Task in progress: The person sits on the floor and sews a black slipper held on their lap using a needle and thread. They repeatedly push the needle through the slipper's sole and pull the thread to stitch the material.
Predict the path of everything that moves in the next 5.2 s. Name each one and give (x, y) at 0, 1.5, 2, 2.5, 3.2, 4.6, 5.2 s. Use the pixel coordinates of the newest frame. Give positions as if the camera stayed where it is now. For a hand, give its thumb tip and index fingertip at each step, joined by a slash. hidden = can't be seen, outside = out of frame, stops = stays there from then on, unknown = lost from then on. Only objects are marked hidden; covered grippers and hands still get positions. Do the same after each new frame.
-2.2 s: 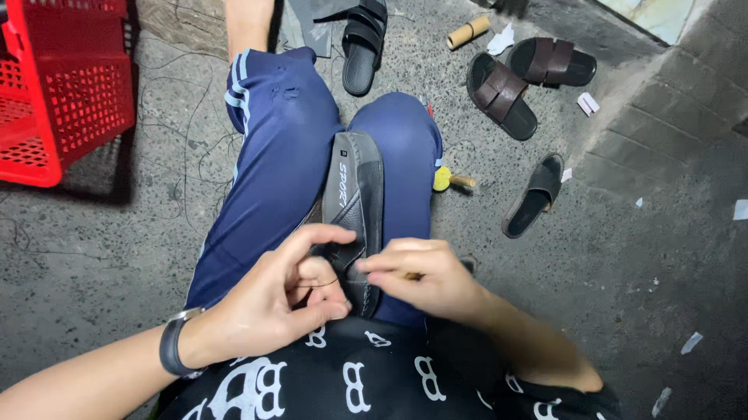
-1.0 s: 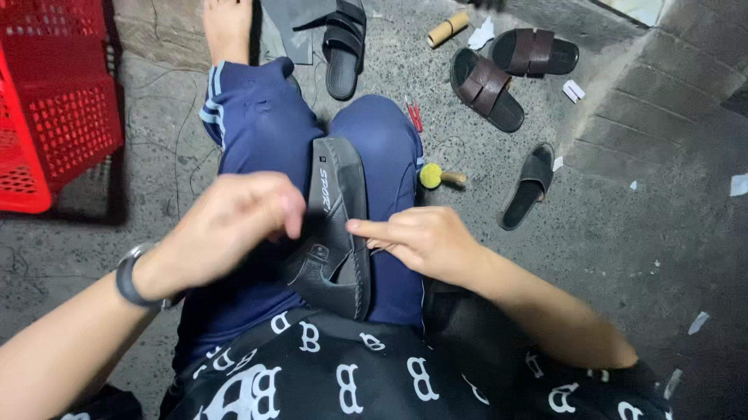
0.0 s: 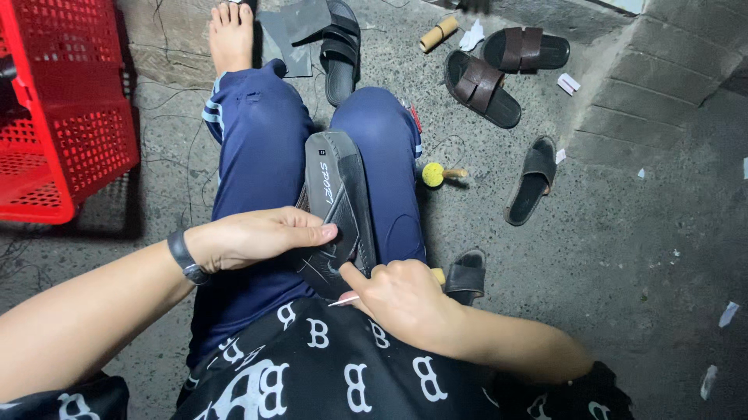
wooden-handled sewing awl: (434, 278) (384, 231) (367, 229) (410, 231) hidden (631, 18) hidden
thin sewing thread: hidden (266, 219) (314, 204) (346, 215) (391, 231) (270, 180) (378, 237)
left hand: (335, 233)/(335, 263) (356, 250)/(339, 199) (308, 207)/(321, 209) (308, 225)/(320, 238) (261, 204)/(298, 180) (82, 96)/(100, 86) (279, 158)/(286, 189)
right hand: (342, 301)/(355, 271) (384, 239)/(357, 223) (373, 233)/(368, 228) (400, 242)/(368, 224) (452, 254)/(443, 243) outside (390, 213)/(355, 202)

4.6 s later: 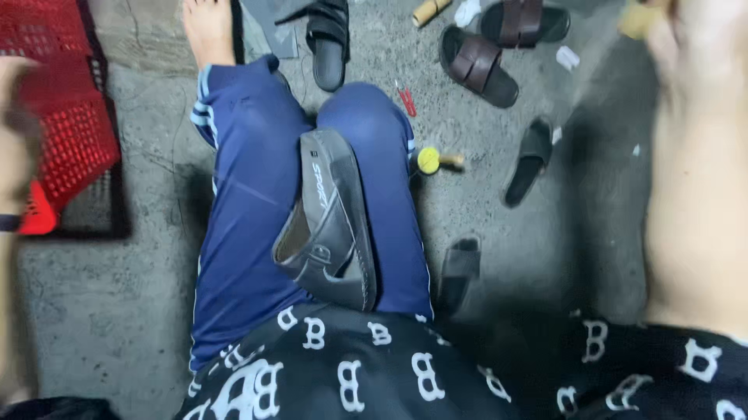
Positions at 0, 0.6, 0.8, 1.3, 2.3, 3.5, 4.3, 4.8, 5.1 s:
black SPORT slipper: (331, 222) (322, 226) (324, 225) (326, 203) (331, 225) (326, 226) (330, 214) (332, 211) (323, 201)
wooden-handled sewing awl: (637, 20) hidden hidden hidden hidden (465, 248) (398, 225) (385, 226) hidden
thin sewing thread: (257, 196) (373, 255) (360, 238) (247, 206) (355, 239) (376, 212) (230, 195) stops
left hand: (45, 109)/(64, 95) (264, 177)/(274, 208) (227, 149)/(217, 155) (350, 262)/(337, 218) (311, 241)/(326, 257) (267, 235)/(260, 220) (341, 263)/(324, 209) (342, 257)/(323, 217) (340, 266)/(330, 220)
right hand: outside (384, 227)/(347, 217) (379, 244)/(358, 224) (378, 247)/(357, 230) (414, 243)/(375, 223) (459, 232)/(451, 215) (390, 229)/(356, 222) (387, 225)/(354, 222) (365, 238)/(357, 230)

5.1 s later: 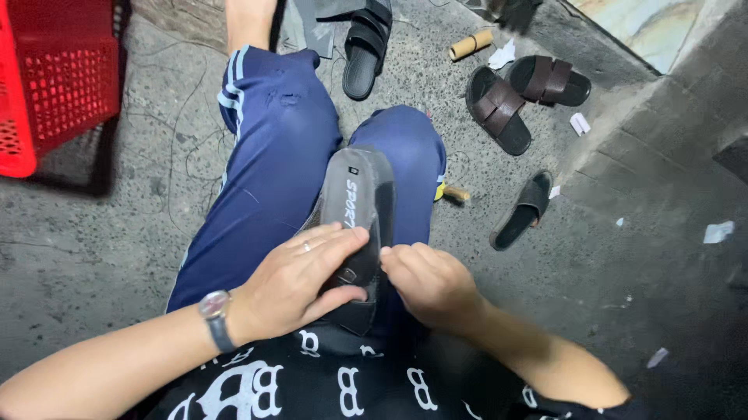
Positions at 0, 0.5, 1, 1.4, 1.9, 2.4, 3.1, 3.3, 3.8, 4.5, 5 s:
black SPORT slipper: (358, 222) (399, 240) (344, 251) (352, 245) (348, 238) (353, 241) (350, 239) (357, 238) (361, 240) (356, 235) (355, 241)
wooden-handled sewing awl: hidden hidden hidden hidden (398, 331) (408, 306) (421, 272) (425, 261) hidden hidden (426, 289)
thin sewing thread: (261, 193) (261, 193) (333, 262) (362, 257) (396, 251) (427, 246) (392, 277) (391, 272) (391, 263) (390, 251) (389, 263)
left hand: (361, 294)/(364, 245) (372, 339)/(411, 306) (311, 270)/(312, 280) (336, 253)/(337, 251) (294, 256)/(346, 235) (248, 231)/(286, 215) (289, 156)/(296, 184) (336, 261)/(338, 200) (350, 284)/(352, 226) (338, 249)/(342, 241) (278, 251)/(309, 224)
right hand: (387, 266)/(379, 255) (421, 290)/(419, 283) (380, 276)/(372, 256) (384, 275)/(377, 255) (389, 330)/(364, 325) (581, 203)/(574, 200) (402, 256)/(372, 231) (409, 266)/(382, 249) (392, 268)/(374, 251) (467, 267)/(415, 241) (417, 288)/(412, 285)

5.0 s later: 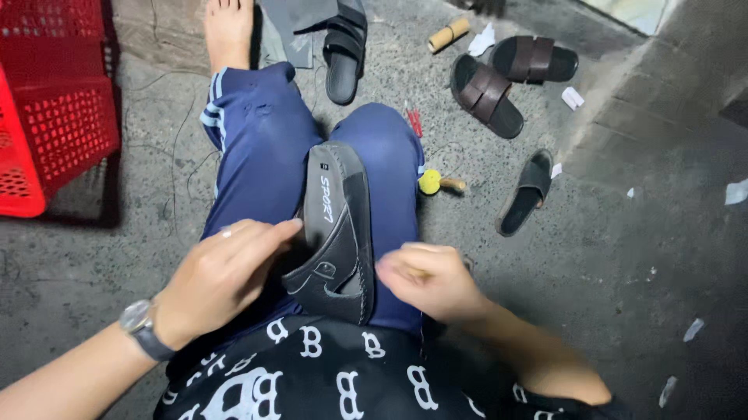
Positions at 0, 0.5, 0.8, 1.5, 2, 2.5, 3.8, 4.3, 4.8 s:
black SPORT slipper: (335, 233) (335, 233) (329, 230) (341, 208) (368, 218) (355, 228) (336, 226) (328, 228) (336, 219)
wooden-handled sewing awl: (411, 272) (437, 238) (452, 217) (465, 242) hidden hidden hidden hidden (449, 209)
thin sewing thread: (371, 249) (371, 261) (371, 267) (250, 193) (265, 239) hidden hidden (391, 221) (366, 267)
left hand: (263, 249)/(289, 220) (291, 246)/(278, 248) (252, 177)/(254, 214) (358, 264)/(349, 222) (352, 306)/(355, 299) (285, 252)/(287, 252) (278, 233)/(320, 213) (138, 185)/(167, 156) (296, 229)/(312, 256)
right hand: (402, 271)/(399, 270) (387, 255)/(373, 217) (383, 236)/(347, 222) (377, 242)/(365, 229) (418, 252)/(403, 246) (391, 261)/(384, 247) (372, 313)/(355, 309) (600, 152)/(603, 144) (386, 225)/(349, 216)

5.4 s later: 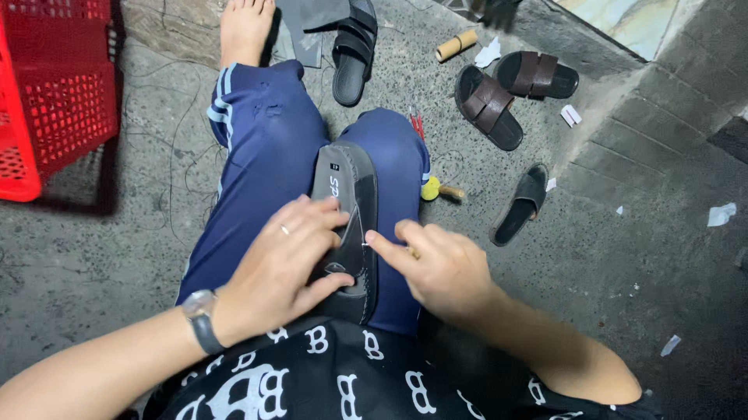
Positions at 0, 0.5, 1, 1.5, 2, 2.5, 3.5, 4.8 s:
black SPORT slipper: (347, 231) (344, 233) (343, 228) (341, 231) (342, 242) (345, 232) (355, 222) (368, 218)
wooden-handled sewing awl: (413, 252) (450, 266) (492, 283) (539, 301) (623, 263) (731, 215) (418, 243) hidden
thin sewing thread: hidden hidden hidden (402, 261) (306, 234) (392, 231) hidden (246, 205)
left hand: (353, 280)/(336, 247) (306, 253)/(328, 258) (289, 232)/(328, 202) (135, 195)/(188, 149) (292, 231)/(299, 201) (307, 244)/(283, 252) (358, 274)/(356, 217) (348, 339)/(377, 281)
right hand: (399, 250)/(372, 235) (378, 254)/(371, 240) (440, 280)/(399, 268) (621, 268)/(603, 284) (387, 192)/(356, 173) (643, 197)/(647, 206) (406, 242)/(376, 230) (408, 256)/(395, 246)

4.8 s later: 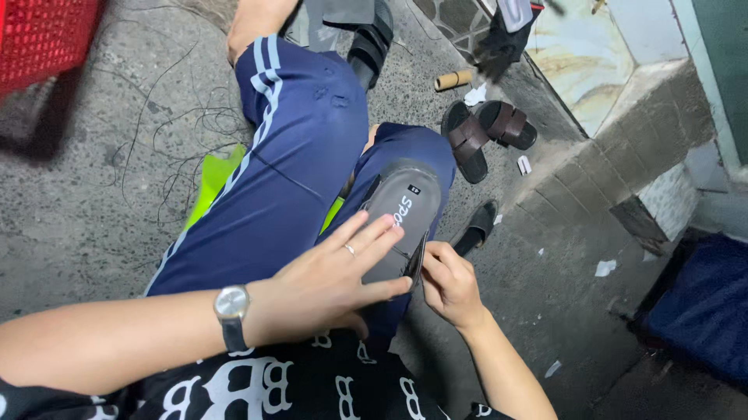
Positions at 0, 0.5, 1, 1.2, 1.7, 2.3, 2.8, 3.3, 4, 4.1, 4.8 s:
black SPORT slipper: (397, 222) (408, 224) (401, 218) (397, 216) (392, 226) (374, 233) stops
wooden-handled sewing awl: hidden hidden hidden hidden hidden hidden (456, 291) (660, 225) (470, 247) (443, 250) hidden
thin sewing thread: (298, 184) (298, 184) (298, 184) (298, 184) hidden hidden hidden (437, 236) (410, 248) hidden hidden
left hand: (361, 335)/(408, 283) (360, 342)/(405, 286) (358, 341)/(405, 285) (353, 331)/(398, 283) (378, 251)/(359, 255) (370, 239)/(381, 225) (337, 227)/(383, 211) (215, 74)/(221, 67) (369, 147)/(360, 163) (387, 204)/(377, 172) (371, 251)/(365, 259)
right hand: (427, 264)/(416, 253) (425, 277)/(422, 260) (428, 269)/(420, 257) (423, 266)/(417, 255) (428, 266)/(417, 252) (413, 255)/(408, 234) (426, 287)/(420, 296) (641, 203)/(639, 196) (423, 250)/(410, 223) (432, 252)/(410, 233) (411, 247)/(407, 234)

